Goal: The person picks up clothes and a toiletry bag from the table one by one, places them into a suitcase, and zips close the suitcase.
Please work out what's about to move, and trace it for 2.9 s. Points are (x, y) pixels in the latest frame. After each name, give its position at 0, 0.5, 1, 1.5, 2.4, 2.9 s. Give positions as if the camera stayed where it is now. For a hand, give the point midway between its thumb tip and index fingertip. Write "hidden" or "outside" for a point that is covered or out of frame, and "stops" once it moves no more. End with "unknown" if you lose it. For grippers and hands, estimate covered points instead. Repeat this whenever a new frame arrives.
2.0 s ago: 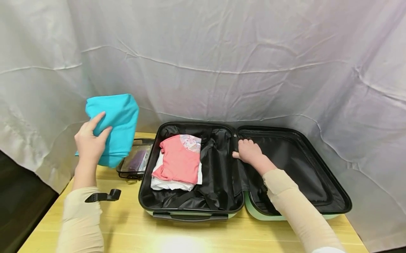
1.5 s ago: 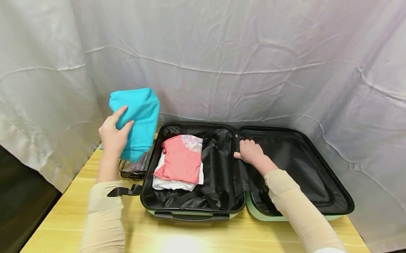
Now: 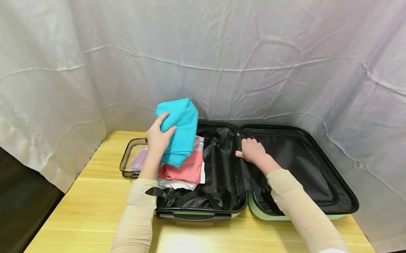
folded turquoise garment: (178, 131) (182, 136) (185, 140) (185, 148) (184, 155) (185, 156)
left hand: (173, 119) (177, 123) (181, 126) (182, 132) (179, 141) (188, 132)

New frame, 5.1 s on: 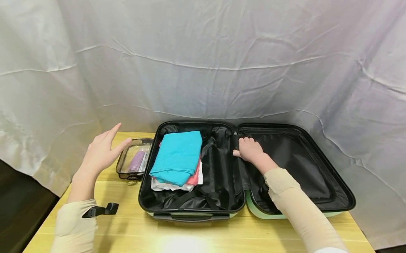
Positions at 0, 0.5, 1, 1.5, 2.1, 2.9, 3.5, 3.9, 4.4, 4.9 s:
clear toiletry bag with black trim: (135, 159) (135, 159) (135, 159) (135, 159) (135, 159) (134, 158) (133, 158) (132, 156) (130, 156) (124, 150)
left hand: (126, 130) (109, 139) (118, 145) (125, 151) (127, 152) (129, 151) (128, 152) (125, 152) (123, 150) (115, 147)

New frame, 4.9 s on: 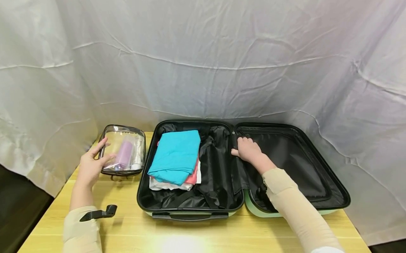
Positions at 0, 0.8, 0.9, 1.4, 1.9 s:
clear toiletry bag with black trim: (122, 149) (117, 136) (118, 134) (134, 125) (152, 119)
left hand: (112, 146) (105, 133) (106, 132) (120, 123) (137, 115)

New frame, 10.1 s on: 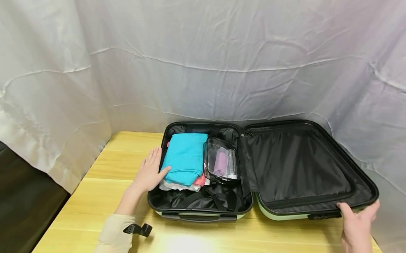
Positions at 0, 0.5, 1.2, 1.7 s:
mint green hard-shell suitcase: (255, 170) (258, 167) (258, 162) (257, 158)
right hand: (361, 201) (373, 189) (375, 171) (357, 160)

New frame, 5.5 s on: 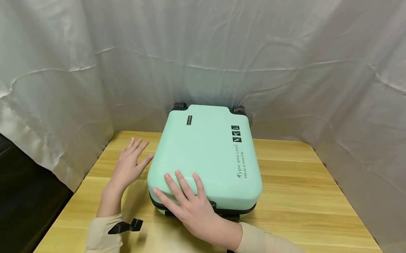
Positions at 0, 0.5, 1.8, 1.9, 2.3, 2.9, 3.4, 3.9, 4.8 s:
left hand: (152, 149) (156, 148) (199, 196) stops
right hand: (167, 193) (166, 203) (259, 163) (262, 162) (263, 165) (255, 181) (258, 181) (259, 182) (261, 187)

